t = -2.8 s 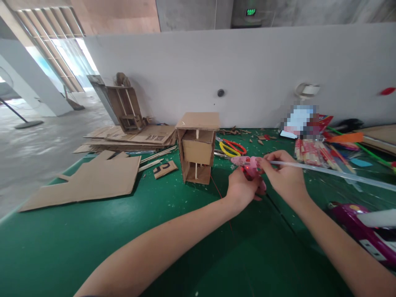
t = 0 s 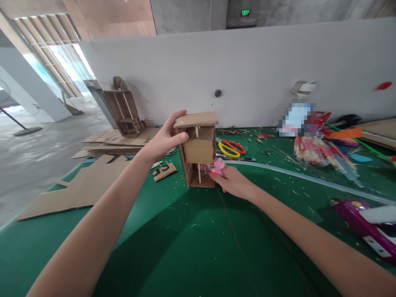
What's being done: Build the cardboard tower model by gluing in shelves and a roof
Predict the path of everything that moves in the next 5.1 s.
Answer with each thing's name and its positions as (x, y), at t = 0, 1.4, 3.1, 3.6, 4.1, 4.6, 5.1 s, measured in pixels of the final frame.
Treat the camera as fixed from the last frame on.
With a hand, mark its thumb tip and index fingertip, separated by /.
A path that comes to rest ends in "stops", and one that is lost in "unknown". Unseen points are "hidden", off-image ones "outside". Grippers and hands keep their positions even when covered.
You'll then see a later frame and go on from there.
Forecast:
long translucent glue stick: (297, 175) (294, 161) hidden hidden hidden (296, 171) (293, 161)

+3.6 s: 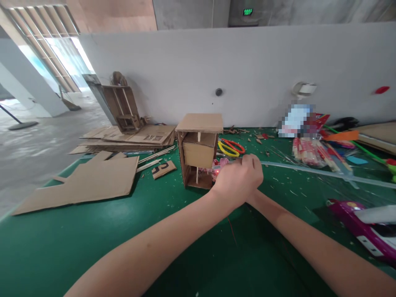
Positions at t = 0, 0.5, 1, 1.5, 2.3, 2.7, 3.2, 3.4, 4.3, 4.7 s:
pink hot glue gun: hidden hidden (216, 166) (215, 166) (216, 168) (216, 167) (216, 168) (216, 167) (231, 163) (225, 164)
long translucent glue stick: hidden hidden (295, 171) (292, 161) (292, 155) (292, 158) (290, 168) (290, 171) (301, 152) (299, 166)

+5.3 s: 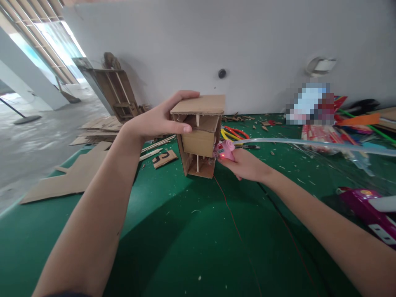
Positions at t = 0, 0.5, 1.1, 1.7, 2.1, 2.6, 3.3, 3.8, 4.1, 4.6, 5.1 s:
pink hot glue gun: (225, 151) (228, 150) (229, 152) (216, 161) (216, 158) (218, 158) (219, 158) (222, 155) (229, 150) stops
long translucent glue stick: (309, 143) (310, 144) (308, 150) (296, 203) (296, 175) (298, 179) (298, 192) (303, 176) (310, 146) (306, 154) (309, 149)
right hand: (219, 160)/(234, 172) (222, 160)/(236, 171) (222, 162)/(234, 169) (210, 166)/(209, 166) (210, 163)/(213, 172) (211, 164)/(213, 170) (213, 165)/(215, 171) (215, 163)/(220, 173) (222, 160)/(229, 169) (220, 160)/(227, 172) (221, 159)/(226, 171)

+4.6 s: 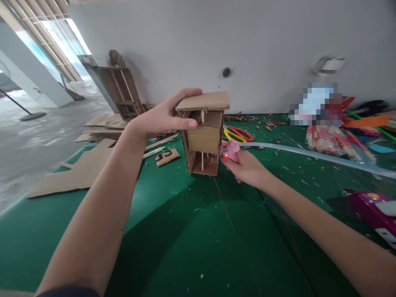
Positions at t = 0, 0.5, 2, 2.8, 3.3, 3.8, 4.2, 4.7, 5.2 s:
pink hot glue gun: (230, 151) (231, 150) (234, 167) (235, 166) (235, 165) (236, 166) (237, 166) (236, 168) (234, 169)
long translucent glue stick: (312, 154) (316, 149) (317, 175) (317, 165) (316, 164) (315, 165) (316, 164) (317, 188) (316, 192)
left hand: (198, 127)/(207, 95) (198, 127)/(206, 95) (205, 133)/(210, 102) (205, 135)/(209, 102) (203, 135)/(211, 103) (203, 135)/(211, 103) (205, 135)/(212, 103) (208, 130)/(202, 101) (211, 129)/(201, 103)
right hand: (223, 160)/(231, 171) (224, 158)/(229, 170) (230, 176)/(242, 185) (229, 177)/(237, 182) (228, 175)/(239, 184) (228, 175)/(235, 181) (228, 177)/(237, 183) (230, 175)/(237, 181) (229, 175)/(228, 178)

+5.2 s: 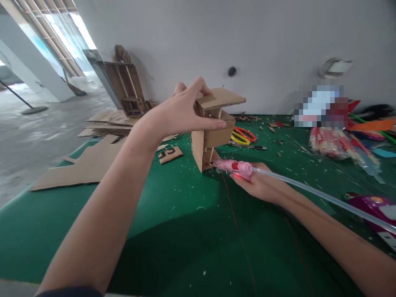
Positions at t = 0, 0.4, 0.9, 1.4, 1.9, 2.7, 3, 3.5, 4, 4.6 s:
pink hot glue gun: (238, 168) (238, 169) (260, 154) (291, 138) (304, 127) (279, 133) (246, 147) (234, 147) (232, 148) (232, 150)
long translucent glue stick: (322, 194) (322, 193) (339, 149) (354, 148) (367, 145) (363, 157) (339, 150) (327, 145) (324, 158) (322, 153)
left hand: (218, 127)/(209, 101) (217, 127)/(208, 100) (208, 125)/(206, 98) (203, 127)/(207, 97) (214, 127)/(214, 71) (246, 192)/(247, 194) (259, 214)/(251, 204) (266, 220)/(254, 206) stops
right hand: (233, 174)/(232, 177) (233, 174)/(232, 177) (248, 167)/(252, 176) (286, 140)/(281, 153) (304, 130)/(295, 144) (264, 139)/(264, 149) (233, 153)/(241, 162) (224, 153)/(233, 161) (222, 155)/(227, 160) (223, 155)/(228, 160)

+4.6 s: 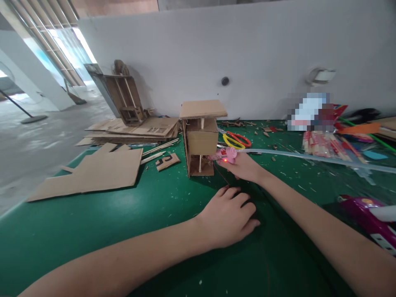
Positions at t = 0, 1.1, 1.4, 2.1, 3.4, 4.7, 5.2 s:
pink hot glue gun: (226, 156) (218, 155) (217, 155) (219, 155) (283, 136) hidden (273, 139)
long translucent glue stick: (309, 158) (292, 140) (293, 140) (292, 132) (357, 159) hidden (348, 157)
left hand: (259, 224)/(249, 211) (257, 223)/(249, 212) (257, 223)/(249, 213) (257, 223)/(249, 213) (261, 233)/(254, 222) (283, 273)/(272, 254) (283, 273)/(271, 255)
right hand: (218, 162)/(223, 166) (208, 161)/(217, 172) (206, 160)/(218, 172) (209, 164)/(218, 172) (272, 135)/(267, 146) unknown

